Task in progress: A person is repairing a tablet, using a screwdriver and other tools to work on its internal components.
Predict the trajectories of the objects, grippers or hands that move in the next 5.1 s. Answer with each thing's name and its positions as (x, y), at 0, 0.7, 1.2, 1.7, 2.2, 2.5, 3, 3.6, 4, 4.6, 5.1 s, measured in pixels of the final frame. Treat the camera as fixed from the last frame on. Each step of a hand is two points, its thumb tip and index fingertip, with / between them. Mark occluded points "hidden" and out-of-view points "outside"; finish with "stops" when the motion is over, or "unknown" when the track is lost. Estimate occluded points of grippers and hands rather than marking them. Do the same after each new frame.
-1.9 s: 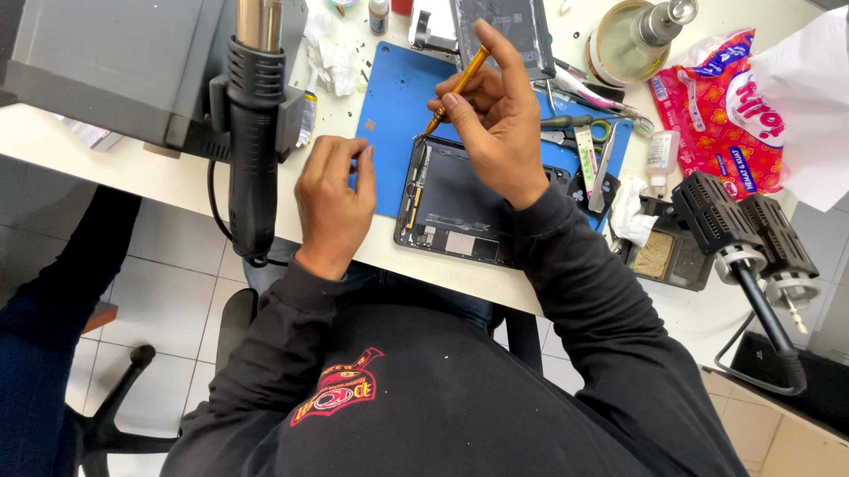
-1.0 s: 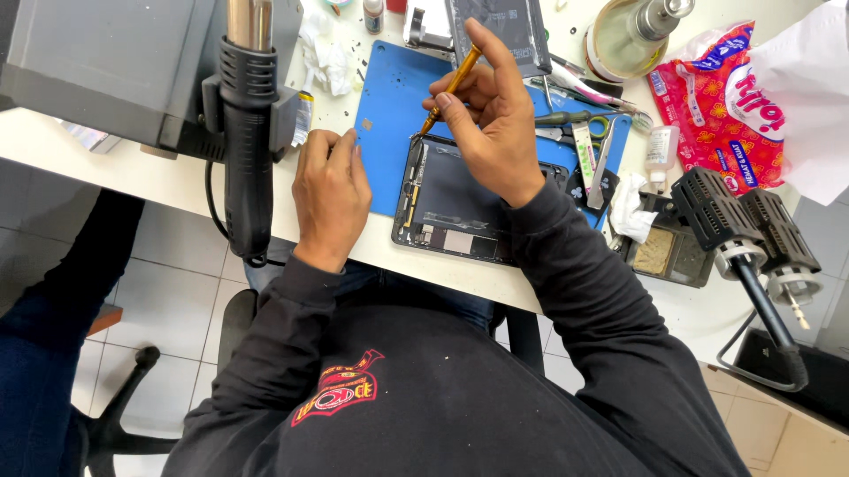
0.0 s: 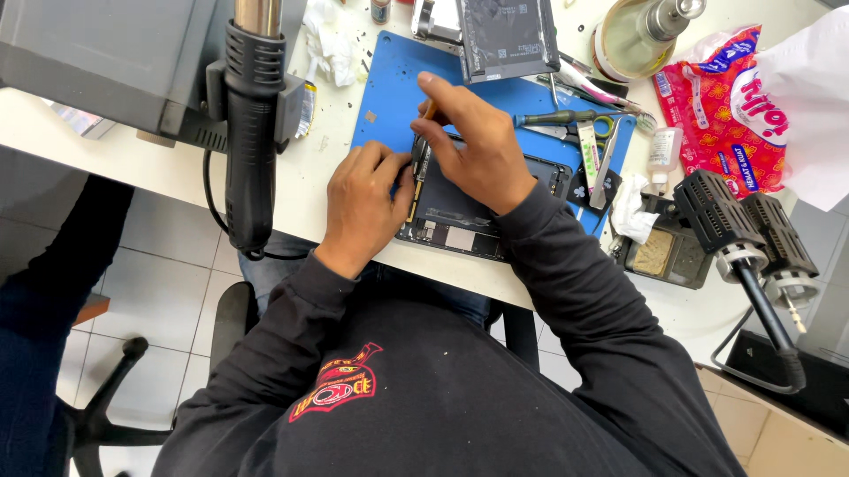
gold precision screwdriver: (428, 110) (432, 113) (433, 112) (424, 122) (427, 123) (422, 130) (422, 129) (419, 118) (417, 121) (426, 109) (430, 109)
left hand: (405, 167)/(408, 161) (406, 169)/(408, 163) (405, 169)/(407, 163) (405, 169)/(406, 163) (406, 167)/(407, 154) (412, 141)/(417, 134) (414, 137)/(427, 124) (415, 136)/(423, 131) (423, 138)/(422, 131) (411, 134)/(416, 120) (406, 142)/(415, 114)
right hand: (419, 124)/(426, 81) (427, 125)/(427, 80) (427, 122)/(428, 78) (414, 130)/(413, 97) (418, 125)/(417, 98) (431, 130)/(407, 111) (423, 131)/(408, 103) (429, 123)/(409, 97) (424, 127)/(403, 96) (426, 119)/(413, 79) (425, 120)/(418, 79)

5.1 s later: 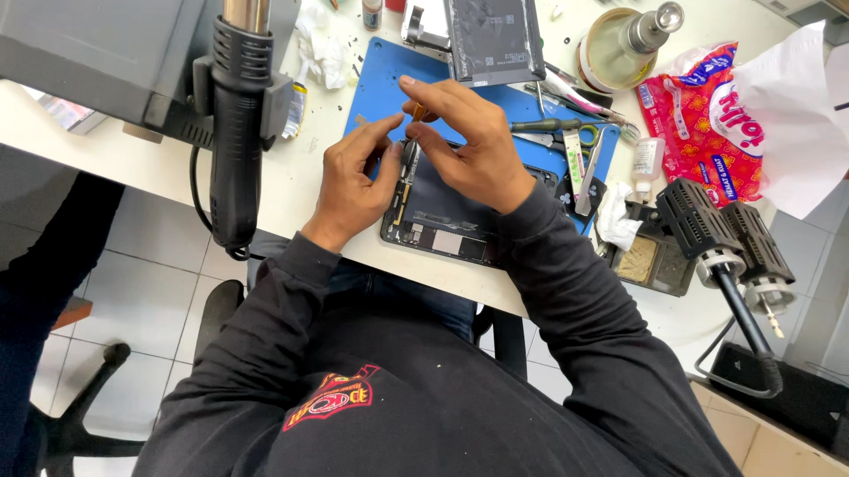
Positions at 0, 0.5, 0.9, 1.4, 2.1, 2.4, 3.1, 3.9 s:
gold precision screwdriver: (417, 113) (410, 119) (407, 115) (412, 120) (424, 114) (419, 120) (437, 106) (464, 86)
left hand: (394, 146)/(403, 118) (393, 145)/(408, 127) (389, 141)/(402, 126) (387, 140)/(401, 132) (390, 143)/(403, 133) (389, 143)/(406, 133) (385, 141)/(396, 130) (368, 129)/(375, 134)
right hand: (412, 124)/(404, 82) (409, 127)/(396, 92) (406, 128)/(396, 91) (404, 129)/(401, 92) (426, 121)/(413, 79) (407, 128)/(402, 86) (438, 103)/(442, 50) (471, 73)/(494, 16)

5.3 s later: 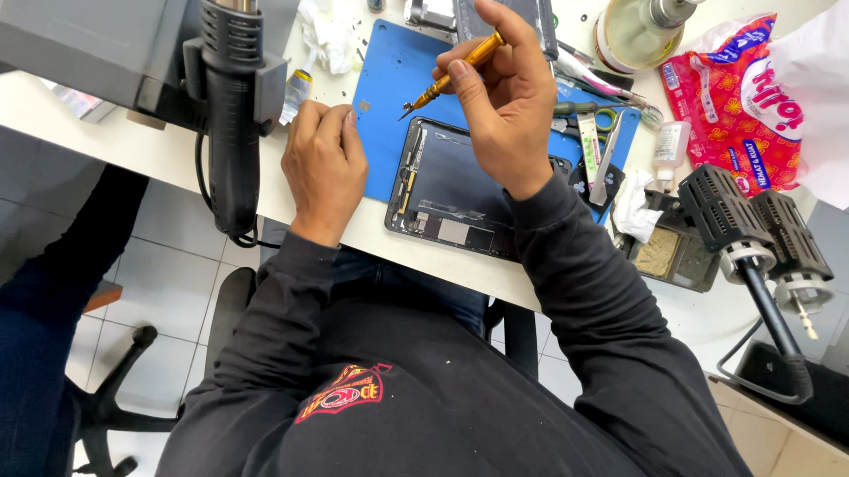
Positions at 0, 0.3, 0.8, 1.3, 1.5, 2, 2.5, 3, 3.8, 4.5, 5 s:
gold precision screwdriver: (451, 77) (445, 89) (434, 106) (424, 149) (428, 145) (424, 143) (402, 150) (406, 144) (416, 140) (413, 137) (412, 147)
opened tablet chassis: (476, 193) (476, 193) (477, 183) (477, 173) (485, 173) stops
left hand: (346, 118)/(352, 113) (372, 151)/(377, 141) (401, 216)/(387, 180) (405, 206)/(395, 170) (404, 205)/(396, 170) (404, 202)/(397, 170) (406, 203)/(398, 175) (400, 185)/(394, 155) (405, 153)/(413, 148) (410, 151)/(413, 149) (413, 158)/(419, 149)
right hand: (458, 63)/(481, 8) (447, 78)/(462, 28) (438, 94)/(445, 39) (425, 148)/(431, 106) (434, 142)/(443, 101) (429, 140)/(435, 99) (392, 150)/(385, 112) (399, 149)/(387, 111) (413, 141)/(393, 106) (431, 137)/(407, 91) (414, 149)/(390, 134)

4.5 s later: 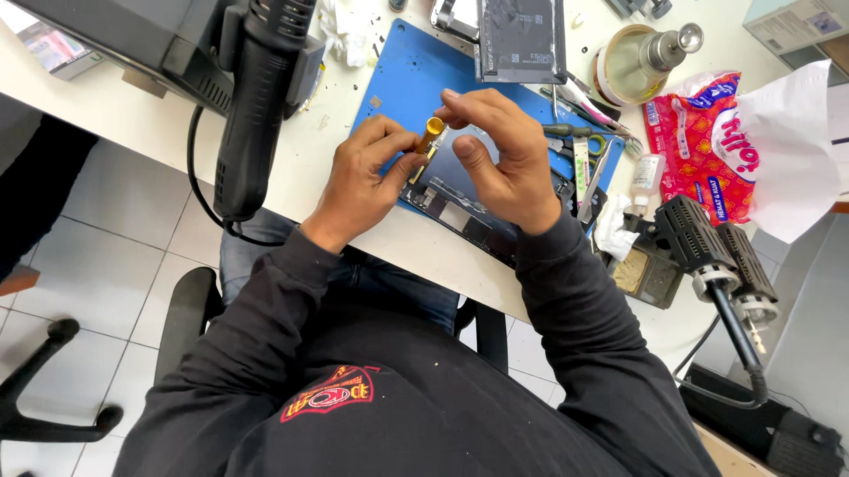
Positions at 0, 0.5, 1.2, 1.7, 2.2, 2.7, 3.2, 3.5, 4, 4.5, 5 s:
gold precision screwdriver: (427, 138) (430, 147) (432, 146) (427, 153) (427, 140) (427, 139) (429, 146) (427, 138) (452, 121) (471, 105) (472, 102)
left hand: (423, 152)/(425, 150) (425, 159)/(433, 150) (433, 165)/(429, 143) (427, 161)/(419, 143) (392, 136)/(409, 120) (394, 141)/(414, 130) (394, 138)/(412, 127) (391, 137)/(411, 128) (390, 138)/(407, 125) (417, 154)/(415, 151) (359, 116)/(363, 117)
right hand: (461, 138)/(443, 91) (434, 149)/(418, 131) (428, 149)/(416, 116) (425, 152)/(415, 120) (426, 149)/(425, 104) (431, 150)/(434, 103) (415, 154)/(416, 108) (425, 149)/(421, 104) (441, 132)/(462, 77) (482, 94)/(514, 41) (476, 97)/(509, 56)

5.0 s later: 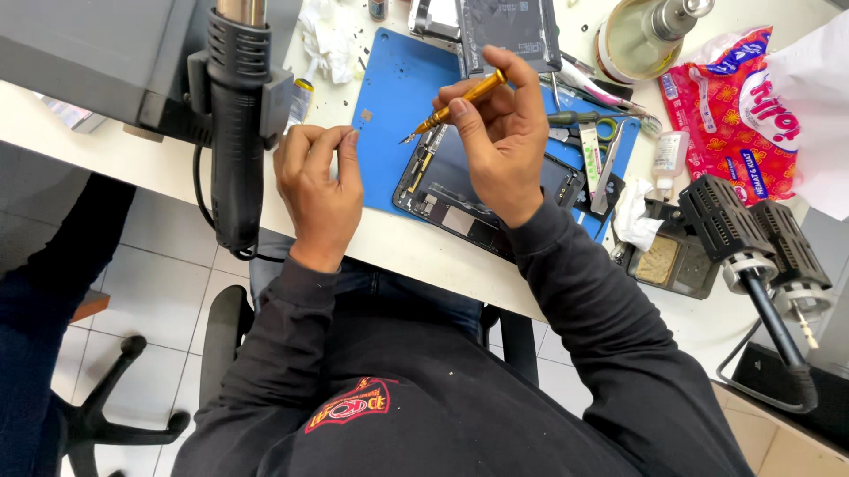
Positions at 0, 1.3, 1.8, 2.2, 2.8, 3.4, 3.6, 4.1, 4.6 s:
gold precision screwdriver: (454, 107) (424, 144) (418, 151) (415, 155) (396, 183) hidden hidden hidden hidden
left hand: (347, 134)/(352, 134) (417, 205)/(397, 174) (417, 205)/(399, 175) (417, 205)/(399, 175) (415, 205)/(395, 185) (414, 205)/(391, 186) (418, 213)/(397, 182) (396, 172)/(414, 154) (407, 177)/(401, 173)
right hand: (457, 101)/(485, 55) (420, 142)/(426, 98) (409, 153)/(410, 114) (409, 158)/(405, 122) (397, 180)/(376, 167) (399, 180)/(376, 168) (399, 174)/(380, 156) stops

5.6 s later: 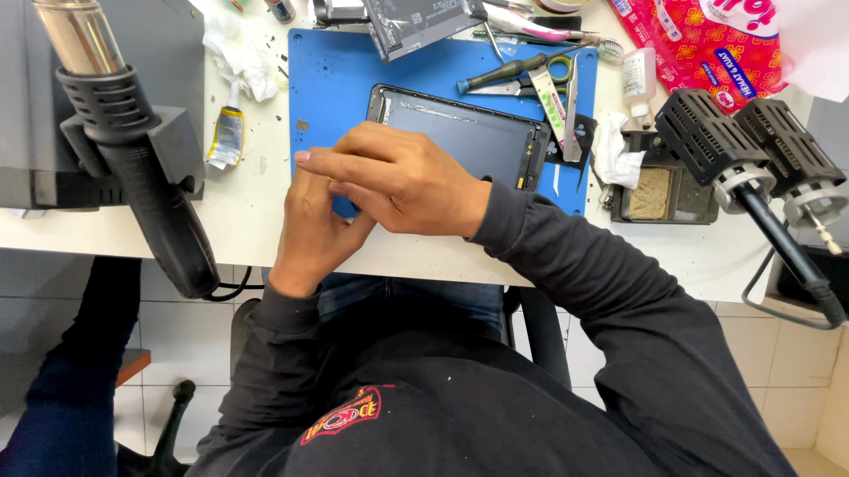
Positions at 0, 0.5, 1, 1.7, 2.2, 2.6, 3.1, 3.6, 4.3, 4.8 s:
gold precision screwdriver: hidden (331, 174) (345, 164) (363, 118) (368, 113) (364, 119) (370, 111) (351, 151) (344, 170) (339, 184)
left hand: (376, 192)/(352, 168) (355, 198)/(348, 141) (319, 189)/(334, 159) (347, 180)/(339, 182) (290, 154)/(293, 153) (291, 147)/(295, 144) (294, 171)/(293, 149) (329, 194)/(348, 176) (323, 194)/(334, 203) (343, 199)/(349, 172)
right hand: (336, 180)/(305, 162) (337, 181)/(299, 152) (340, 178)/(308, 136) (360, 113)/(358, 38) (362, 111)/(364, 40) (359, 117)/(359, 46) (365, 107)/(366, 37) (346, 160)/(320, 124) (339, 194)/(312, 179) (339, 194)/(304, 162)

